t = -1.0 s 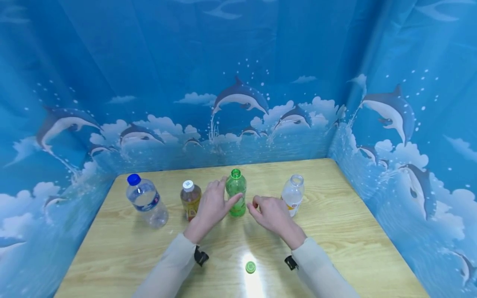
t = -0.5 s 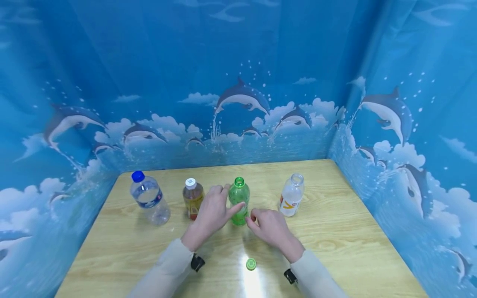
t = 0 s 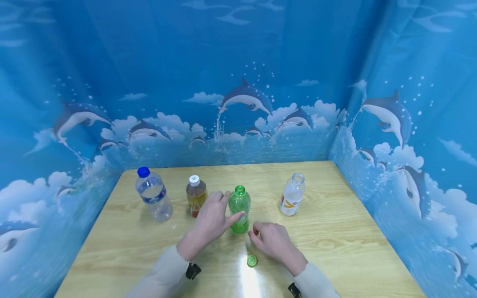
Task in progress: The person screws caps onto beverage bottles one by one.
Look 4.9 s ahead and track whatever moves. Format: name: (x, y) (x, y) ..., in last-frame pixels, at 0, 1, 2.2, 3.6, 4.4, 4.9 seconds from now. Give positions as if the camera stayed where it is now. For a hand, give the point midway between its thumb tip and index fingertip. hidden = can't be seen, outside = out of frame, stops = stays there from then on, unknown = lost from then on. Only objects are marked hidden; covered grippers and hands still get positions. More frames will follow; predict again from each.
green plastic bottle: (240, 210) (240, 225) stops
green bottle cap: (252, 261) (250, 260) (259, 247) (240, 201) stops
left hand: (237, 203) (236, 218) stops
right hand: (252, 236) (253, 255) (258, 250) (243, 207) (241, 206) (237, 205)

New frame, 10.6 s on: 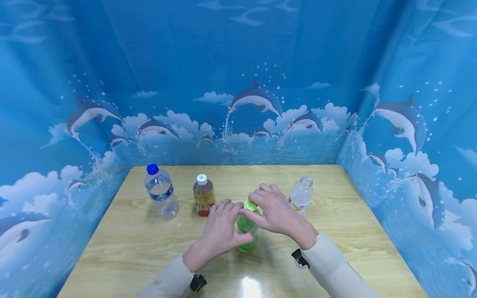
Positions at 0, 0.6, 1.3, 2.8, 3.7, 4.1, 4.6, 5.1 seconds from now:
green plastic bottle: (248, 228) (249, 219) (250, 201) (251, 191) stops
green bottle cap: (250, 206) (251, 197) (252, 180) (253, 171) stops
left hand: (248, 219) (248, 211) (249, 194) (266, 217) (292, 195) (299, 189) stops
right hand: (248, 213) (249, 204) (250, 187) (275, 186) (307, 197) (310, 199) stops

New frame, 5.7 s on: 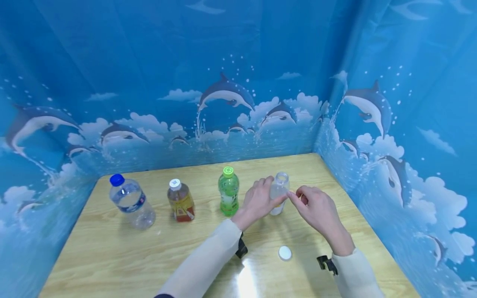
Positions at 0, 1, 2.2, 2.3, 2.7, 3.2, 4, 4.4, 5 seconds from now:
clear wide-mouth bottle with white label: (278, 194) (264, 219) (237, 239) (236, 239) (234, 238) stops
wide white bottle cap: (285, 252) (285, 252) (283, 254) (283, 252) (284, 252) (281, 248) (247, 218) (239, 219) (236, 220)
left hand: (279, 186) (264, 211) (238, 230) stops
right hand: (292, 198) (290, 218) (282, 250) (283, 252) (283, 255) (281, 250) (249, 222) (241, 224) (238, 225)

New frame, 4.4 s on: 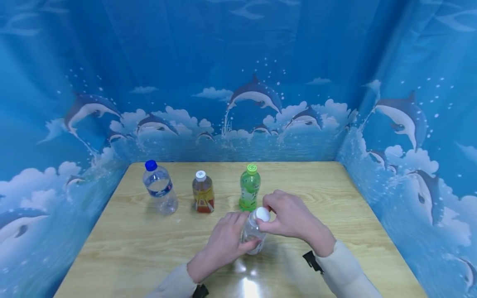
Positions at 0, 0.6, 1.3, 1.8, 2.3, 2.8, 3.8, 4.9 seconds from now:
right hand: (263, 219) (259, 220) (255, 221) stops

